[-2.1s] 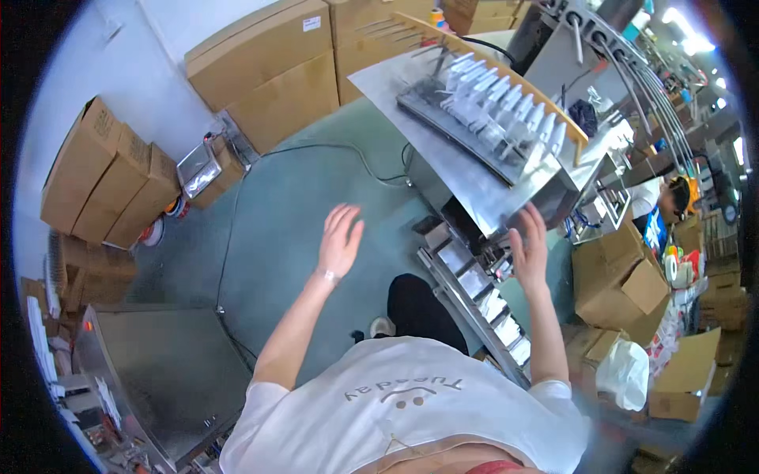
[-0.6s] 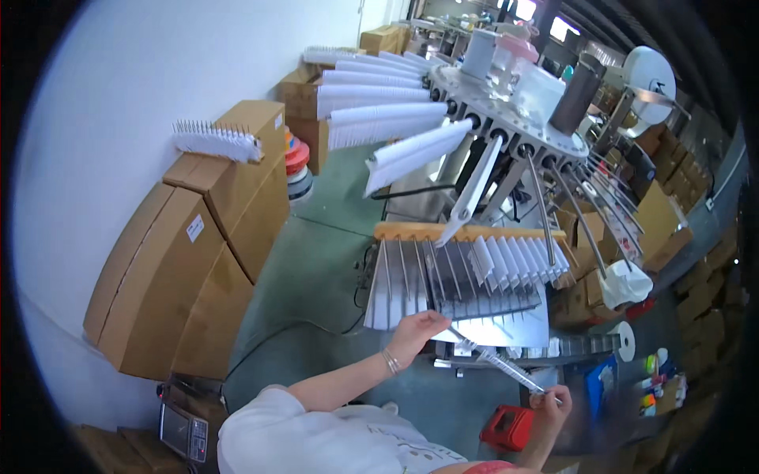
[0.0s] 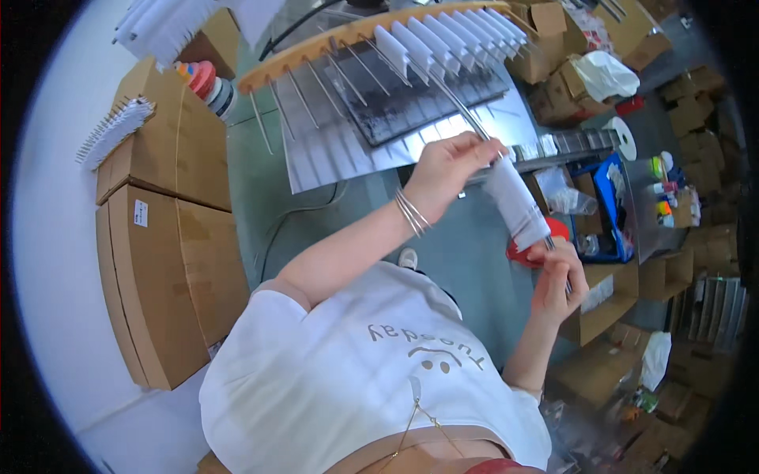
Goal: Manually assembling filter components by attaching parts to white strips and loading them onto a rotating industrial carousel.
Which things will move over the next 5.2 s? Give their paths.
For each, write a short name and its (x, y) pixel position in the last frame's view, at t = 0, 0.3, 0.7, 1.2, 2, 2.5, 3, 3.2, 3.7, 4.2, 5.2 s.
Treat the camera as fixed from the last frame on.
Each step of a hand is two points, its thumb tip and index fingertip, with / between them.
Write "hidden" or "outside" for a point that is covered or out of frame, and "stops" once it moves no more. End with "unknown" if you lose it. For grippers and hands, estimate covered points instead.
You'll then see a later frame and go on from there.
metal transfer rod: (504, 184) (498, 175) (484, 159) (478, 141) (483, 134) (479, 110) (500, 121) (518, 153) (487, 259) (468, 268) (597, 190)
bunch of white strips: (516, 204) (504, 184) (492, 182) (482, 156) (475, 131) (470, 110) (488, 126) (514, 159) (489, 253) (469, 264) (599, 202)
left hand: (492, 148)/(502, 153) (475, 130)/(491, 141) (467, 127)/(485, 133) (445, 112)/(459, 116) (424, 98)/(428, 96) (407, 64)/(405, 53) (417, 67)/(419, 56) (436, 87)/(441, 87) (528, 178)/(528, 188) (520, 202)/(522, 207) (498, 162)/(508, 152)
right hand: (560, 262)/(547, 254) (554, 247)/(539, 240) (535, 245)/(526, 240) (522, 203)/(508, 204) (536, 202)/(521, 204) (528, 166)/(520, 171) (561, 195)/(551, 203) (585, 239)/(572, 247) (448, 339)/(448, 332) (529, 192)/(519, 194) (664, 221)/(660, 210)

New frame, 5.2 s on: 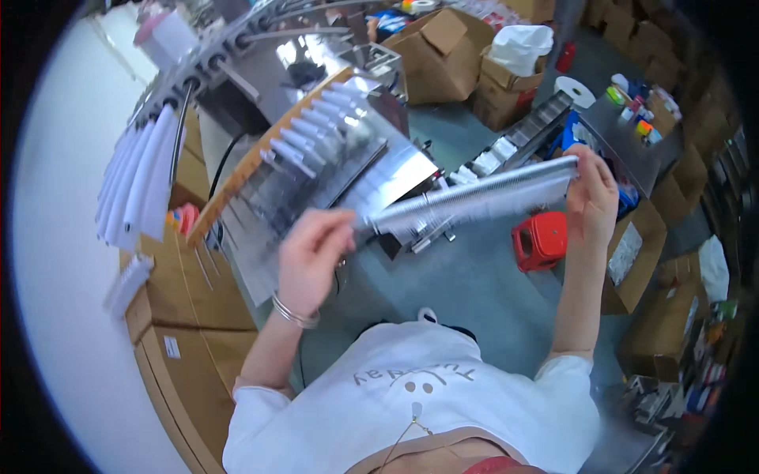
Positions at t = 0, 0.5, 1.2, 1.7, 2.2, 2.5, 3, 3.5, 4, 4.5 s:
metal transfer rod: (465, 192) (337, 200) (180, 292) (237, 240) (176, 159) (187, 170) (266, 266) (260, 301) (397, 270) (345, 313)
bunch of white strips: (474, 201) (346, 225) (174, 306) (200, 267) (175, 169) (177, 163) (189, 151) (188, 144) (196, 155) (196, 155)
left hand: (347, 232)/(351, 219) (246, 206)/(228, 188) (176, 196)/(145, 165) (181, 220)/(186, 170) (216, 260)/(214, 215) (214, 257)/(209, 222) (222, 188)/(201, 193) (220, 180)/(200, 190) (348, 355)/(355, 294) (362, 233)/(365, 210)
right hand: (590, 157)/(578, 149) (561, 221)/(548, 219) outside (272, 426)/(270, 423) (199, 218)/(189, 207) (202, 225)/(205, 201) outside/(297, 439) outside/(296, 468) (516, 380)/(495, 364) (378, 252)/(424, 199)

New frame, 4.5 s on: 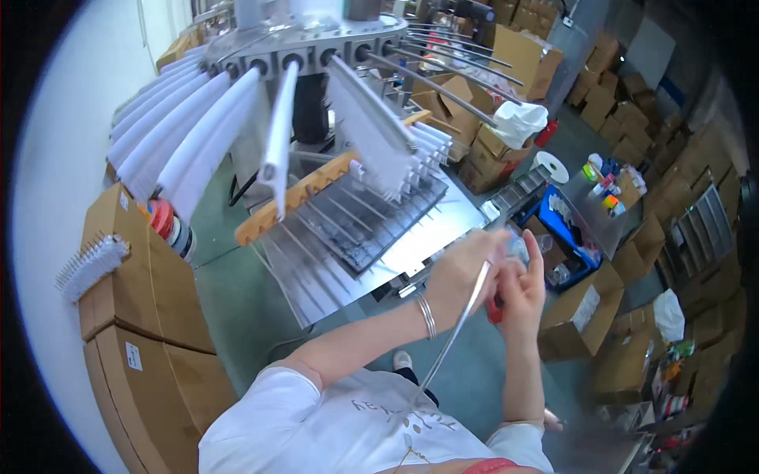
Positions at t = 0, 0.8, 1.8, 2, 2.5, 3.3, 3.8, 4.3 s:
metal transfer rod: (457, 326) (451, 227) (453, 219) (453, 221) (471, 223) (456, 197) (503, 258) (488, 317)
bunch of white strips: hidden (464, 247) (475, 243) (473, 242) (479, 237) (447, 202) (503, 258) (490, 310)
left hand: (499, 254)/(507, 236) (387, 232)/(357, 216) (352, 174)/(356, 167) (344, 174)/(352, 171) (440, 215)/(442, 209) (385, 174)/(385, 167) (455, 197)/(459, 204) (506, 251)/(508, 259)
right hand: (504, 270)/(524, 236) (540, 275)/(518, 275) (541, 278)/(520, 278) (525, 265)/(508, 268) (546, 267)/(524, 271) (516, 227)/(504, 241) (530, 324)/(534, 316) (527, 247)/(517, 249)

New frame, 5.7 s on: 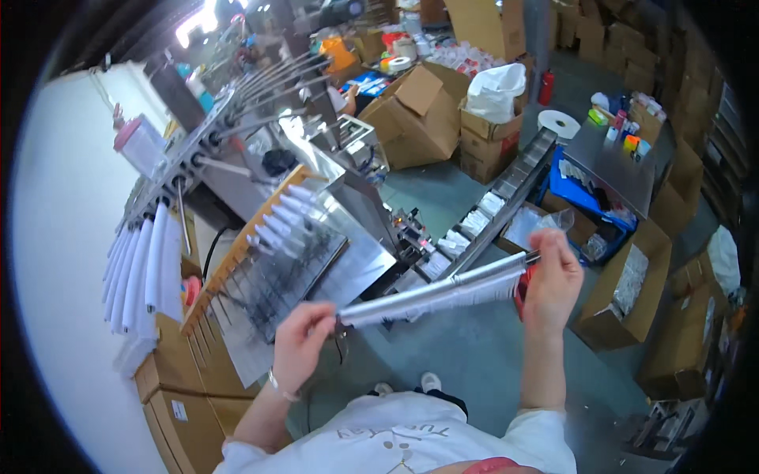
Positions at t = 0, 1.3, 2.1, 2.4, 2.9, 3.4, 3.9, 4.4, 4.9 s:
metal transfer rod: (439, 287) (344, 274) (231, 313) (220, 319) (228, 267) (183, 228) (214, 259) (323, 295) (381, 306)
bunch of white strips: (439, 299) (360, 284) (251, 325) (243, 330) (212, 285) (195, 229) (195, 230) (191, 222) (203, 233)
left hand: (333, 322)/(334, 309) (247, 265)/(233, 240) (176, 281)/(167, 244) (202, 271)/(169, 240) (220, 290)/(197, 257) (236, 301)/(218, 276) (230, 279)/(223, 268) (238, 247)/(218, 259) (343, 396)/(329, 343)
right hand: (551, 235)/(539, 235) (528, 318)/(508, 299) outside/(468, 438) outside/(369, 462) (280, 386)/(272, 362) (220, 266)/(208, 253) (241, 334)/(242, 277) outside/(400, 432) (490, 410)/(483, 390)

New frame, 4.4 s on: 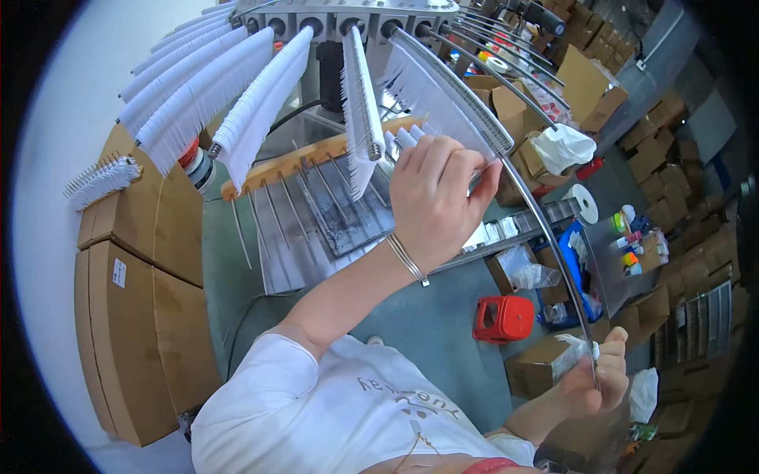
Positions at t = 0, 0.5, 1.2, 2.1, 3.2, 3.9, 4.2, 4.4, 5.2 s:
metal transfer rod: (563, 261) (531, 281) (491, 320) (462, 217) (477, 216) (470, 189) (484, 201) (503, 240) (447, 327)
bunch of white strips: (445, 97) (360, 106) stops
bunch of white strips: hidden hidden hidden (413, 158) (452, 198) (456, 187) (477, 212) (492, 230) (447, 325)
left hand: (490, 167)/(477, 166) (508, 349)/(521, 297) (523, 230)/(523, 218) (391, 151)/(387, 139) (414, 182)/(419, 179) (396, 140)/(406, 140) (417, 161)/(423, 163) (449, 188)/(454, 192) (490, 260)/(493, 272)
right hand: (584, 415)/(599, 368) (598, 371)/(586, 361) (478, 352)/(510, 326) (517, 283)/(498, 281) (517, 263)/(503, 267) (511, 235)/(501, 241) (532, 250)/(519, 258) (551, 310)/(538, 314) (496, 261)/(487, 264)

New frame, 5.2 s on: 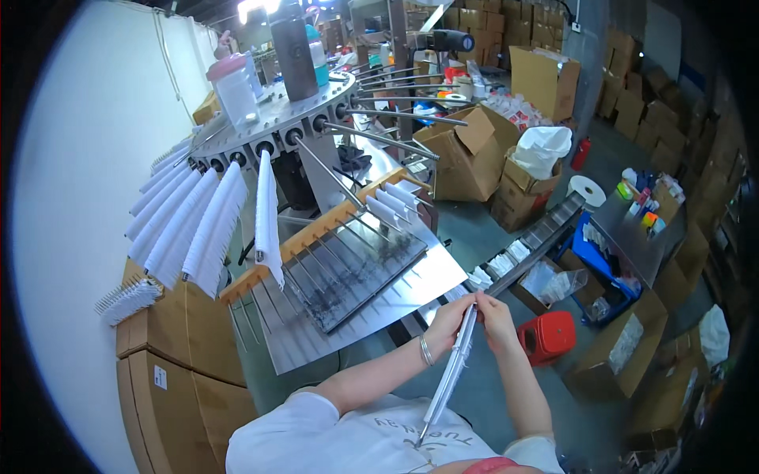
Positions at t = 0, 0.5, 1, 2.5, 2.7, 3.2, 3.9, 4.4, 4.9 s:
metal transfer rod: (451, 370) (460, 375) (506, 327) (456, 271) (477, 262) (376, 213) (422, 251) (499, 294) (515, 325)
bunch of white strips: (452, 367) (462, 375) (505, 334) (440, 286) (417, 294) (347, 216) (325, 193) (338, 181) (347, 189)
left hand: (473, 295)/(481, 305) (411, 440)/(415, 436) (408, 375)/(413, 371) (342, 225)/(323, 185) (348, 232)/(315, 190) (383, 280)/(349, 245) (386, 249)/(363, 242) (382, 226)/(365, 234) (475, 374)/(472, 324)
right hand: (480, 293)/(473, 299) (497, 302)/(491, 309) (592, 268)/(578, 269) (589, 410)/(603, 372) (548, 416)/(570, 382) (433, 277)/(424, 254) (485, 369)/(480, 306) (546, 454)/(563, 406) (580, 346)/(570, 337)

